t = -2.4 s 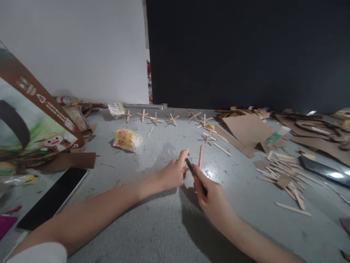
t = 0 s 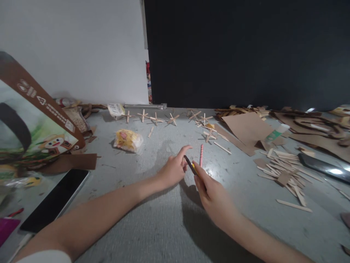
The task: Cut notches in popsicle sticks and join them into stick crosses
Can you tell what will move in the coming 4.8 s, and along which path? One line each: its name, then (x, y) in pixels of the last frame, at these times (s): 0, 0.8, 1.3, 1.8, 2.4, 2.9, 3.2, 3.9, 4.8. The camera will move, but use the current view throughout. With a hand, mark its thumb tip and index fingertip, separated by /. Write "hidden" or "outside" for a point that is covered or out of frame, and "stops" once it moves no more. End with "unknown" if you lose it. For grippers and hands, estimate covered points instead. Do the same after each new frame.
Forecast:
yellow and black utility knife: (194, 169) (194, 169) (192, 172) (194, 170) (193, 169) (193, 168) (193, 169) (209, 162) (213, 160)
wooden popsicle stick: (184, 159) (184, 157) (176, 152) (179, 150) (181, 151) (182, 151) (183, 151) (186, 167) (188, 161)
left hand: (181, 168)/(192, 149) (184, 168)/(192, 148) (176, 157)/(179, 143) (187, 158)/(176, 135) (188, 160)/(188, 148) (190, 160)/(189, 149) (190, 160)/(188, 150) (181, 161)/(181, 167) (193, 173)/(197, 168)
right hand: (197, 177)/(189, 163) (197, 178)/(190, 165) (195, 184)/(188, 169) (196, 180)/(190, 165) (196, 178)/(189, 163) (197, 178)/(189, 163) (197, 178)/(191, 163) (207, 167)/(208, 161) (211, 159)/(209, 155)

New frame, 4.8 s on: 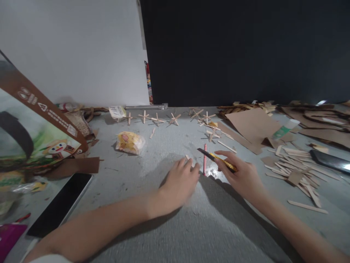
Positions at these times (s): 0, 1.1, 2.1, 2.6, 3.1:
yellow and black utility knife: (217, 160) (212, 161) (205, 164) (204, 161) (203, 159)
left hand: (197, 175)/(200, 168) (186, 165)/(187, 169) (193, 166)/(197, 171) stops
right hand: (215, 160)/(213, 156) (212, 161)/(210, 160) (201, 167)/(201, 169) stops

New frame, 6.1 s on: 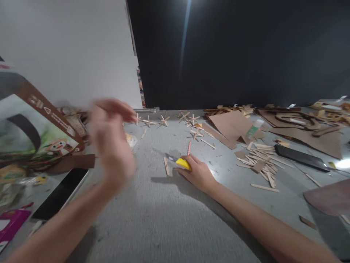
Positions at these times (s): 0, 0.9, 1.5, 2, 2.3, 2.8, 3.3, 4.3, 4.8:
yellow and black utility knife: (179, 162) (185, 162) (184, 168) (185, 170) (185, 170) (179, 166) (178, 162) (176, 162) (176, 167)
wooden popsicle stick: (166, 167) (169, 160) (170, 163) (171, 163) (170, 163) (170, 164) (170, 163) (162, 150) (163, 153)
left hand: (128, 110)/(134, 109) (174, 164)/(175, 161) (176, 168)/(173, 163) (175, 168)/(173, 163) (175, 169)/(173, 163) (174, 169)/(174, 164) (174, 168)/(173, 163) (169, 158)/(165, 149) (169, 161)/(168, 151)
right hand: (177, 168)/(179, 161) (186, 164)/(181, 157) (185, 168)/(180, 164) (185, 170)/(179, 165) (186, 171)/(179, 166) (180, 165)/(176, 168) (183, 163)/(181, 172) (178, 164)/(172, 155) (178, 172)/(172, 160)

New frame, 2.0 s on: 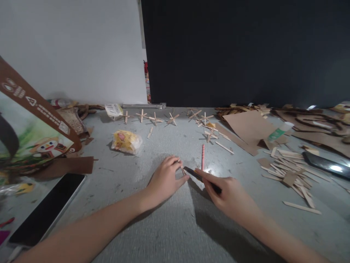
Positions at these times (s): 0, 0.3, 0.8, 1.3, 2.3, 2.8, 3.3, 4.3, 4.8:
yellow and black utility knife: (202, 180) (202, 180) (196, 174) (195, 170) (191, 169) (192, 177) (192, 178) (189, 177) (189, 177)
wooden popsicle stick: (183, 169) (182, 170) (182, 170) (182, 169) (174, 154) (174, 157) stops
left hand: (187, 176)/(185, 168) (187, 176)/(185, 169) (187, 176)/(186, 170) (186, 176)/(184, 169) (182, 163)/(175, 152) (182, 168)/(179, 155) (180, 169)/(181, 157) (178, 168)/(181, 155) (177, 167)/(180, 155)
right hand: (204, 181)/(194, 172) (204, 182)/(194, 173) (197, 173)/(190, 176) (201, 172)/(199, 183) (194, 173)/(185, 160) (195, 183)/(185, 167) (196, 184)/(185, 168) (192, 184)/(182, 167) (192, 183)/(181, 166)

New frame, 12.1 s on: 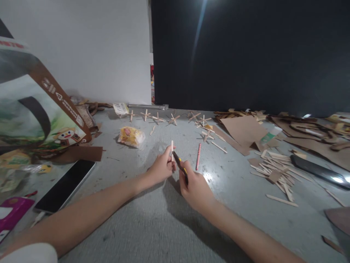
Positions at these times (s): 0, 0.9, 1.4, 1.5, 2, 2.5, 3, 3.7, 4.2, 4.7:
yellow and black utility knife: (180, 165) (183, 166) (184, 166) (183, 165) (182, 165) (179, 166) (182, 168) (194, 161) (189, 164) (186, 165)
left hand: (173, 165)/(178, 149) (171, 167)/(179, 147) (170, 167)/(178, 145) (172, 163)/(177, 144) (173, 158)/(179, 145) (172, 161)/(177, 144) (175, 164)/(182, 146) (176, 152)/(165, 133) (176, 155)/(165, 134) (178, 157)/(172, 139)
right hand: (181, 174)/(177, 172) (184, 172)/(181, 171) (184, 172)/(181, 170) (184, 172)/(181, 169) (186, 172)/(180, 166) (182, 176)/(176, 165) (188, 180)/(180, 166) (195, 167)/(192, 158) (191, 170)/(186, 159) (189, 171)/(183, 160)

